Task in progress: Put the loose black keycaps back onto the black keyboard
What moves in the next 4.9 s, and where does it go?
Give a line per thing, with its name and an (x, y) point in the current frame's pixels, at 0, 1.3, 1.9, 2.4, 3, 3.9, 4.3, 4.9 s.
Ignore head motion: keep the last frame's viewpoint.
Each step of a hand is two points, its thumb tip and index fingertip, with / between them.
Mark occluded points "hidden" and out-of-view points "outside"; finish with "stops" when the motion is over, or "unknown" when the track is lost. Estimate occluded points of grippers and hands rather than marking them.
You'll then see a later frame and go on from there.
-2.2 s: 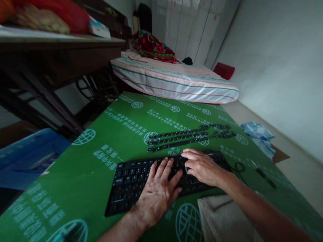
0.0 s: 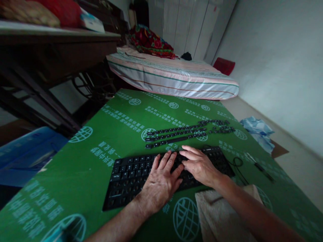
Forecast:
right hand: (185, 165)/(183, 167) (186, 173)/(183, 167) (191, 167)/(188, 158) (199, 160)/(194, 152) (198, 160)/(193, 152) stops

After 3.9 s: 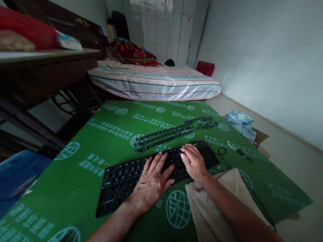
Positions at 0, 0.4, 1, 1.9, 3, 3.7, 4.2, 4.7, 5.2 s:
left hand: (173, 179)/(174, 166) (172, 178)/(175, 166) (176, 174)/(176, 163) (176, 171)/(175, 160) (173, 172)/(176, 163) (174, 175)/(176, 164) (175, 178)/(174, 165) (172, 179)/(173, 167) (171, 171)/(174, 163)
right hand: (183, 155)/(179, 150) (182, 155)/(179, 150) (182, 155)/(179, 149) (179, 151)/(180, 149) (179, 154)/(179, 149) (184, 147)/(180, 144) (189, 122)/(188, 122) (186, 123)/(183, 123) (186, 124)/(184, 122)

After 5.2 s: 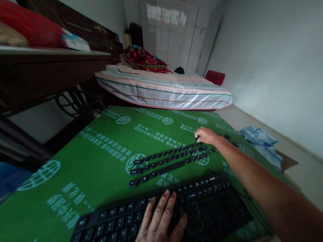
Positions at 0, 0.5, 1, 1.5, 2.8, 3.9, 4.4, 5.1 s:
small black keycap: (198, 138) (195, 159) (194, 202) (191, 202) (191, 205) hidden hidden hidden
left hand: (181, 222)/(187, 210) outside/(189, 216) outside/(191, 217) outside/(192, 215) outside/(192, 213) stops
right hand: (198, 141)/(196, 138) (195, 167)/(194, 162) (194, 209)/(194, 205) (195, 210)/(191, 207) (195, 206)/(189, 208) (195, 207)/(192, 211) stops

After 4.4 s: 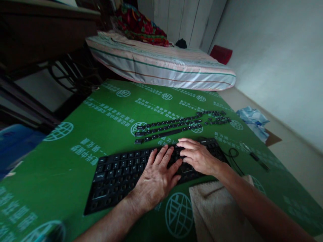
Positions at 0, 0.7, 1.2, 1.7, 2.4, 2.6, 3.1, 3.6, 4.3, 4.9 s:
left hand: (179, 175)/(182, 160) (180, 176)/(181, 160) (180, 175)/(181, 160) (178, 174)/(178, 160) (177, 174)/(177, 161) (177, 174)/(177, 161) (176, 173)/(177, 161) (175, 173)/(176, 160) (176, 173)/(176, 161) (174, 173)/(178, 166)
right hand: (184, 157)/(181, 160) (184, 157)/(181, 161) (183, 164)/(180, 158) (184, 166)/(181, 160) (198, 154)/(189, 150) (189, 163)/(183, 157) (185, 166)/(181, 159) (185, 165)/(181, 160) (202, 148)/(198, 145) (204, 144)/(199, 142)

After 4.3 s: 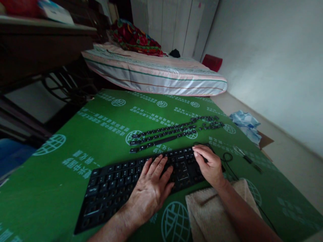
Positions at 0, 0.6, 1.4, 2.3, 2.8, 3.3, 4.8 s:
large black keycap: (195, 120) (195, 120) (195, 120) (192, 120) (189, 114) (194, 158) (189, 169)
left hand: (173, 182)/(173, 169) (170, 182)/(174, 174) (167, 180)/(170, 175) (169, 181)/(170, 176) (168, 179)/(170, 175) (168, 183)/(173, 176) unknown
right hand: (197, 154)/(193, 151) (199, 151)/(194, 149) (198, 121)/(194, 120) (195, 123)/(190, 122) (189, 118)/(186, 112) (202, 164)/(190, 149) (191, 170)/(182, 164)

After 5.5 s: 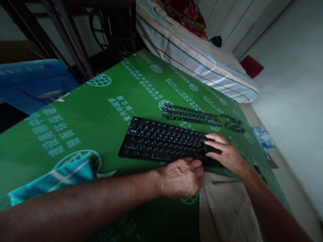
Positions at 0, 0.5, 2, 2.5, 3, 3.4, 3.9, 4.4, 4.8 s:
left hand: (199, 181)/(194, 180) (198, 181)/(194, 181) (202, 174)/(200, 172) (202, 171)/(208, 156) (202, 174)/(208, 155) stops

